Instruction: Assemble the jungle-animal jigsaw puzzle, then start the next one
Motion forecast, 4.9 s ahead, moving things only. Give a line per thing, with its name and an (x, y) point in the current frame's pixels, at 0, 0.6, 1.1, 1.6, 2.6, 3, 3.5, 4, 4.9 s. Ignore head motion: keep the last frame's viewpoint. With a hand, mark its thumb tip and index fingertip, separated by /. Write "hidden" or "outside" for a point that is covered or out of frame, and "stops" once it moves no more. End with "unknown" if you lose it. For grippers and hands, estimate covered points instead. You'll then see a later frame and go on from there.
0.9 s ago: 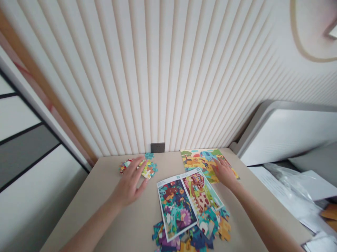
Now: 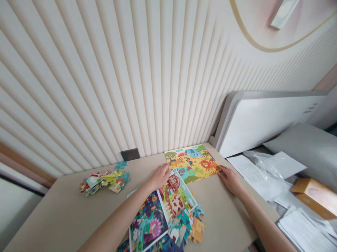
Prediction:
pile of light-colored farm puzzle pieces: (106, 180) (106, 180) (106, 180) (106, 180) (95, 186) (82, 185) (85, 187) (89, 186) (78, 189)
assembled jungle-animal puzzle: (192, 163) (199, 162) stops
folded reference picture sheet: (162, 209) (162, 209) (162, 209) (162, 209) (162, 209) (162, 209) (162, 209) (162, 209) (157, 194)
left hand: (171, 169)/(172, 164) (181, 171)/(181, 165) (183, 170)/(183, 164) (153, 180)/(158, 168) (86, 183)/(89, 176) (75, 182)/(80, 176) (76, 183)/(77, 176) (73, 183)/(73, 177) (118, 212)/(121, 195)
right hand: (219, 173)/(217, 167) (225, 170)/(223, 164) (226, 169)/(223, 163) (219, 166)/(215, 159) (85, 196)/(97, 174) (74, 195)/(87, 172) (73, 208)/(90, 172) (117, 199)/(119, 180) (184, 175)/(186, 177)

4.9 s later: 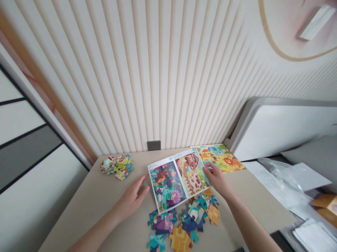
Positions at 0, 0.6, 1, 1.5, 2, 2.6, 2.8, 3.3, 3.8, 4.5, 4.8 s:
folded reference picture sheet: (180, 179) (164, 157) (164, 154) (166, 155) (159, 155) (153, 158) stops
pile of teal, purple and orange puzzle pieces: (184, 220) (184, 220) (184, 220) (184, 220) (184, 220) (178, 217) (170, 212) (165, 205) (164, 206) (164, 205) (167, 198)
left hand: (148, 188)/(149, 176) (149, 168)/(146, 164) (147, 164)/(145, 160) (152, 170)/(150, 157) (155, 180)/(159, 173) outside/(172, 221) (156, 230)/(166, 208) (151, 198)/(156, 182) (147, 203)/(152, 188) (144, 221)/(149, 189) (145, 216)/(149, 185)
right hand: (203, 167)/(203, 170) (182, 154)/(182, 152) (184, 152)/(185, 149) (177, 137)/(174, 137) (176, 152)/(174, 151) (192, 218)/(191, 191) (179, 206)/(181, 184) (175, 189)/(173, 176) (176, 197)/(171, 184) (183, 210)/(174, 191) (172, 250)/(155, 229)

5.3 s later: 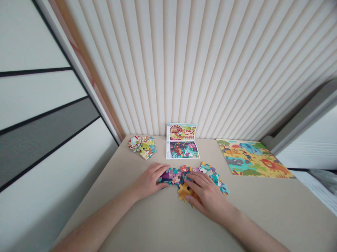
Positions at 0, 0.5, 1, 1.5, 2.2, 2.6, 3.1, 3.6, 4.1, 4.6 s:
left hand: (169, 185)/(171, 167) (169, 195)/(174, 173) (160, 174)/(160, 162) (160, 176)/(163, 171) (168, 199)/(170, 192) (173, 197)/(175, 173) (172, 200)/(173, 180) (169, 184)/(171, 176) (177, 182)/(175, 171) (172, 176)/(173, 171)
right hand: (186, 196)/(182, 181) (182, 192)/(177, 177) (190, 188)/(187, 180) (195, 180)/(194, 173) (196, 178)/(197, 171) (186, 194)/(185, 184) (182, 196)/(181, 186) (192, 187)/(188, 178) (197, 180)/(195, 172) (208, 168)/(209, 165)

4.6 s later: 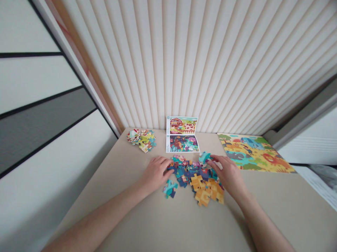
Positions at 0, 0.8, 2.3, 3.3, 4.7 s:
pile of teal, purple and orange puzzle pieces: (193, 178) (190, 179) (188, 180) (186, 184) (189, 186)
left hand: (172, 169)/(173, 164) (176, 180)/(180, 175) (172, 191)/(175, 190) (149, 160)/(152, 159) (158, 169)/(164, 165)
right hand: (209, 162)/(209, 159) (198, 184)/(200, 183) (207, 172)/(203, 167) (202, 207)/(195, 189) (227, 201)/(220, 183)

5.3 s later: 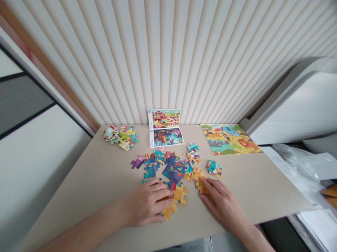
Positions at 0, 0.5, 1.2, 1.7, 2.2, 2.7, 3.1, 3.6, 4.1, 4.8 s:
left hand: (165, 224)/(173, 202) (169, 207)/(179, 203) (167, 219)/(175, 201) (172, 230)/(176, 221) (160, 174)/(166, 168) (155, 170)/(161, 166) (160, 176)/(167, 169) (159, 176)/(167, 169) (169, 180)/(166, 176) (154, 165)/(155, 165)
right hand: (204, 196)/(200, 179) (198, 184)/(196, 164) (196, 188)/(193, 172) (192, 186)/(187, 180) (197, 179)/(195, 173) (182, 202)/(182, 202) (192, 160)/(191, 153) (197, 161)/(189, 152) (180, 168)/(179, 167) (189, 163)/(182, 163)

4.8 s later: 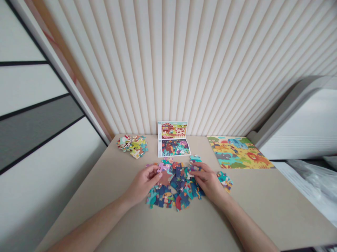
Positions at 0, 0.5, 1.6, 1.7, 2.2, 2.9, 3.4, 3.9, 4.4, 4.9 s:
left hand: (162, 174)/(162, 174) (157, 172)/(157, 161) (154, 174)/(159, 166) stops
right hand: (196, 175)/(189, 174) (225, 186)/(225, 173) (229, 190)/(228, 178) (229, 189)/(228, 180) (229, 180)/(222, 182) (237, 192)/(231, 183) (224, 190)/(219, 182) (217, 171)/(215, 179) (231, 167)/(228, 171) (231, 191)/(227, 190)

